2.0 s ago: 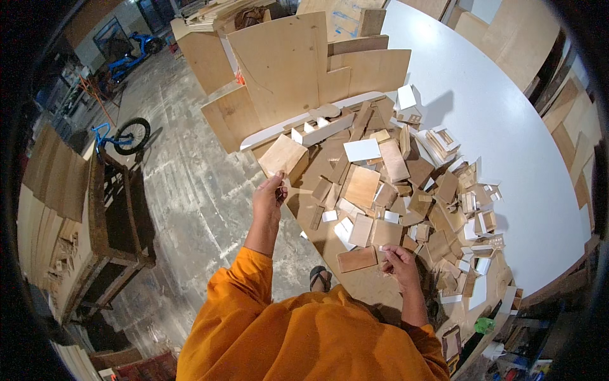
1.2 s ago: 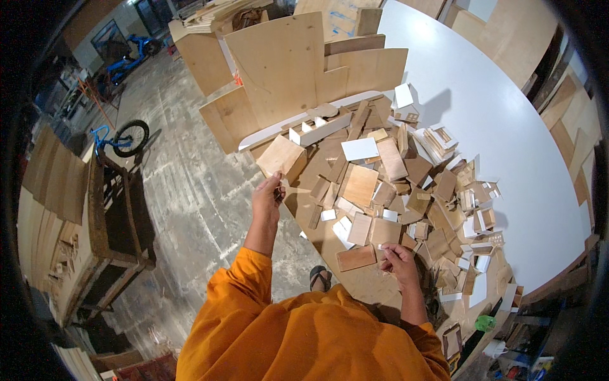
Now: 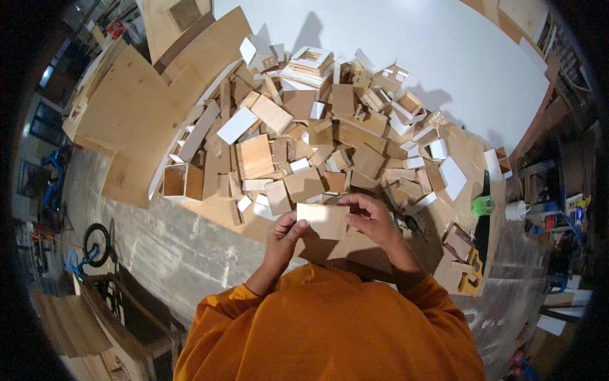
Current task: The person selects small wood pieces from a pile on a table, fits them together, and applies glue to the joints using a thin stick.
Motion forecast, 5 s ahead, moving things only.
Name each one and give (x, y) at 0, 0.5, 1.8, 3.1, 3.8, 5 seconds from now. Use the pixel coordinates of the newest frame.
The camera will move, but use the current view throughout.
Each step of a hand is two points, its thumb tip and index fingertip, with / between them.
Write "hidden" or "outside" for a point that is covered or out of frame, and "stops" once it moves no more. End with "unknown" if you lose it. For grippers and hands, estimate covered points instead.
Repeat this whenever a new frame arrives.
pale plywood panel: (322, 221) (329, 230) (342, 239) (280, 128) stops
left hand: (303, 222)/(309, 217) (310, 220)/(316, 217) (324, 243)/(329, 235) (277, 145)/(261, 130) (294, 213)/(282, 186) (311, 231)/(338, 224)
right hand: (345, 212)/(341, 203) (342, 216)/(338, 218) (393, 235)/(396, 228) (383, 259)/(395, 239) (373, 202)/(383, 178) (364, 180)/(367, 173)

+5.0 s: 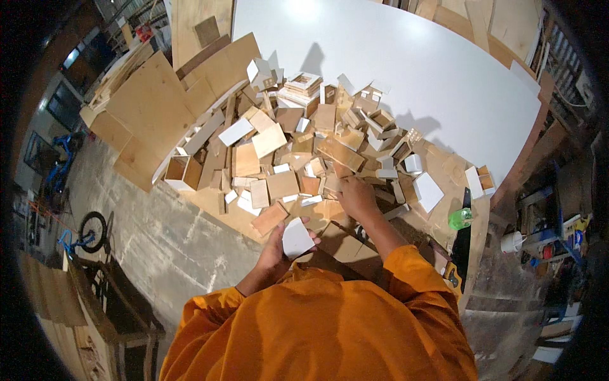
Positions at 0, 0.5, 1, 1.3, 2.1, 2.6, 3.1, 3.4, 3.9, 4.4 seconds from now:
white square wood piece: (297, 238) (286, 221) hidden hidden (295, 247) (263, 248) (248, 250) (250, 248) (250, 246) (256, 222)
brown square wood piece: (344, 171) (310, 212) (298, 237) (309, 252) (363, 189) stops
small pale wood rectangle: (260, 193) (260, 193) (260, 193) (260, 193) (260, 193) (260, 193) (260, 193) (260, 193) (261, 193) (288, 199)
left hand: (282, 221)/(309, 220) (265, 194)/(307, 196) (271, 202)/(319, 212) (282, 209)/(327, 218) (291, 225)/(317, 240) (249, 224)/(280, 240) (227, 227)/(262, 239) (230, 225)/(265, 239) (237, 230)/(263, 236) (253, 217)/(262, 207)
right hand: (341, 189)/(345, 184) (324, 207)/(323, 203) (309, 252)/(318, 219) (315, 270)/(318, 225) (359, 202)/(377, 176) (331, 213)/(335, 189) (302, 208)/(299, 195) (281, 205)/(275, 190) (265, 206)/(274, 186) (303, 206)/(305, 198)

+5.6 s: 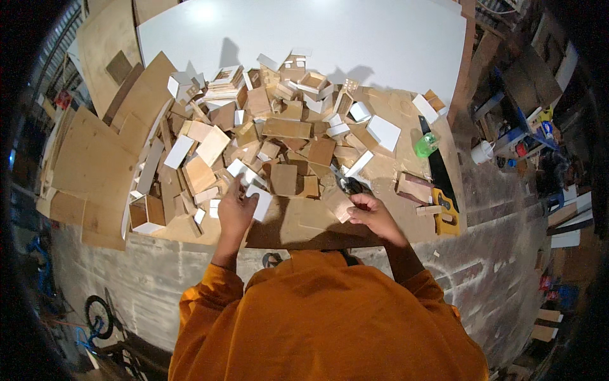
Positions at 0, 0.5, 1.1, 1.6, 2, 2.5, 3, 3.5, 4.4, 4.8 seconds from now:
pale plywood panel: (212, 146) (212, 146) (212, 146) (212, 146) (203, 144) (176, 142) stops
small pale wood rectangle: (339, 204) (273, 216) (220, 259) (221, 249) (217, 252) (213, 251) (212, 252) (213, 252) (219, 255) (213, 258)
small layered wood block: hidden hidden hidden hidden hidden (227, 157) (253, 163) (244, 181) (237, 200) hidden
left hand: (256, 194)/(241, 177) (275, 217)/(284, 221) (216, 251)/(226, 249) (221, 247)/(232, 245) (220, 250)/(228, 247) (217, 246)/(226, 245) (217, 248)/(225, 244) (218, 250)/(227, 249) (224, 255)/(232, 248) (222, 256)/(227, 256)
right hand: (348, 210)/(345, 201) (303, 211)/(303, 209) (236, 183)/(236, 173) (227, 158)/(226, 133) (211, 144)/(213, 143) (228, 164)/(231, 149) (255, 158)/(250, 152) (246, 167)/(238, 169) (240, 200)/(237, 199) (288, 154)/(293, 150)

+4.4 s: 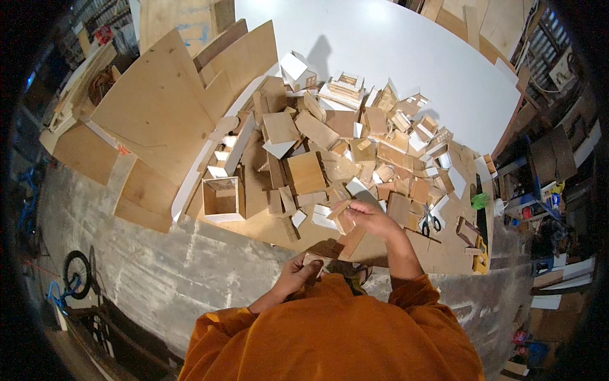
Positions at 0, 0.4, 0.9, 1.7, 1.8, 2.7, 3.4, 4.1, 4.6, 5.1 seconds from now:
small pale wood rectangle: (316, 264) (307, 266) (325, 269) (329, 265) (327, 267) (313, 272) (309, 274) (320, 261) (369, 259) (394, 256)
orange-tinted plywood panel: (305, 173) (305, 173) (305, 173) (305, 173) (305, 173) (319, 156) (291, 128) stops
thin wood strip: hidden hidden hidden hidden hidden hidden hidden (329, 187) (375, 234) (406, 237)
left hand: (315, 264)/(321, 257) (312, 264)/(314, 264) (329, 267)/(331, 266) (330, 265)/(333, 262) (329, 265)/(331, 263) (315, 271)/(318, 271) (309, 273)/(314, 269) (319, 265)/(323, 251) (369, 259)/(372, 242) (393, 256)/(396, 241)
right hand: (346, 212)/(338, 209) (392, 179)/(393, 177) (385, 172)/(383, 160) (371, 156)/(359, 155) (361, 172)/(357, 167) (330, 161)/(328, 156) (302, 150)/(301, 149) (336, 190)/(334, 183) (388, 241)/(383, 229) (417, 241)/(414, 231)

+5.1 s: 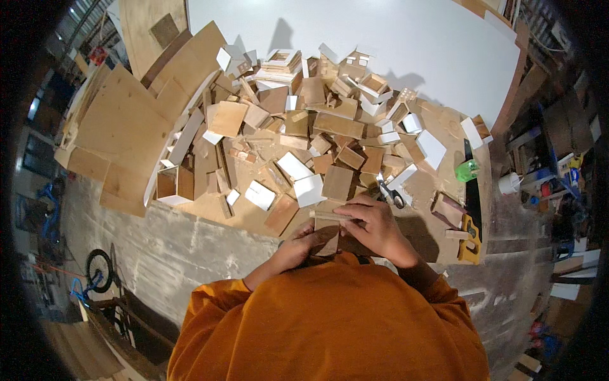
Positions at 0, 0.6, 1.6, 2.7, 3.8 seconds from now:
small pale wood rectangle: (325, 237) (334, 230) (358, 263) (373, 261) (389, 255)
thin wood strip: (330, 215) (339, 215) (368, 246) (385, 244) (389, 240)
left hand: (322, 237)/(331, 220) (345, 244)/(348, 223) (376, 271)/(368, 234) (377, 251)/(377, 239) (396, 263)/(395, 236)
right hand: (347, 221)/(340, 209) (361, 229)/(352, 217) (385, 264)/(382, 255) (396, 266)/(401, 245) (399, 255)/(409, 233)

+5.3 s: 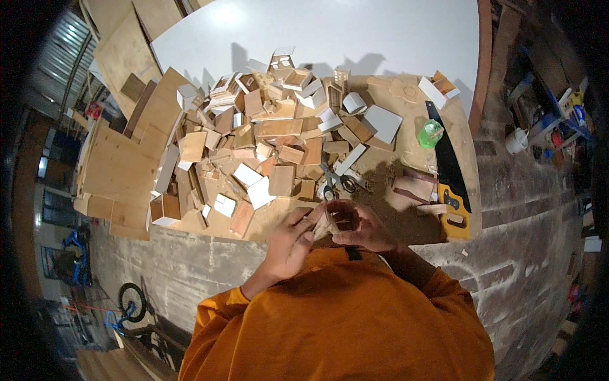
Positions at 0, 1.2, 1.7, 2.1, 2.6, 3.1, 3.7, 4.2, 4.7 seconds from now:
small pale wood rectangle: (322, 227) (324, 240) (315, 239) (318, 239) (314, 240) (298, 241) (289, 240) (259, 237) (245, 237)
thin wood strip: (329, 219) (328, 219) (325, 217) (326, 217) (323, 218) (340, 202) (307, 216) (274, 179) (253, 151)
left hand: (315, 235)/(321, 205) (323, 231)/(311, 198) (315, 226)/(311, 199) (318, 225)/(311, 197) (314, 226)/(307, 195) (292, 230)/(295, 218) (282, 234)/(278, 230) (253, 233)/(249, 234) (239, 234)/(236, 234)
right hand: (335, 238)/(325, 208) (354, 236)/(317, 214) (344, 232)/(317, 216) (343, 231)/(318, 214) (339, 233)/(316, 211) (351, 203)/(333, 195) (313, 225)/(302, 207) (271, 191)/(261, 168) (259, 181)/(268, 169)

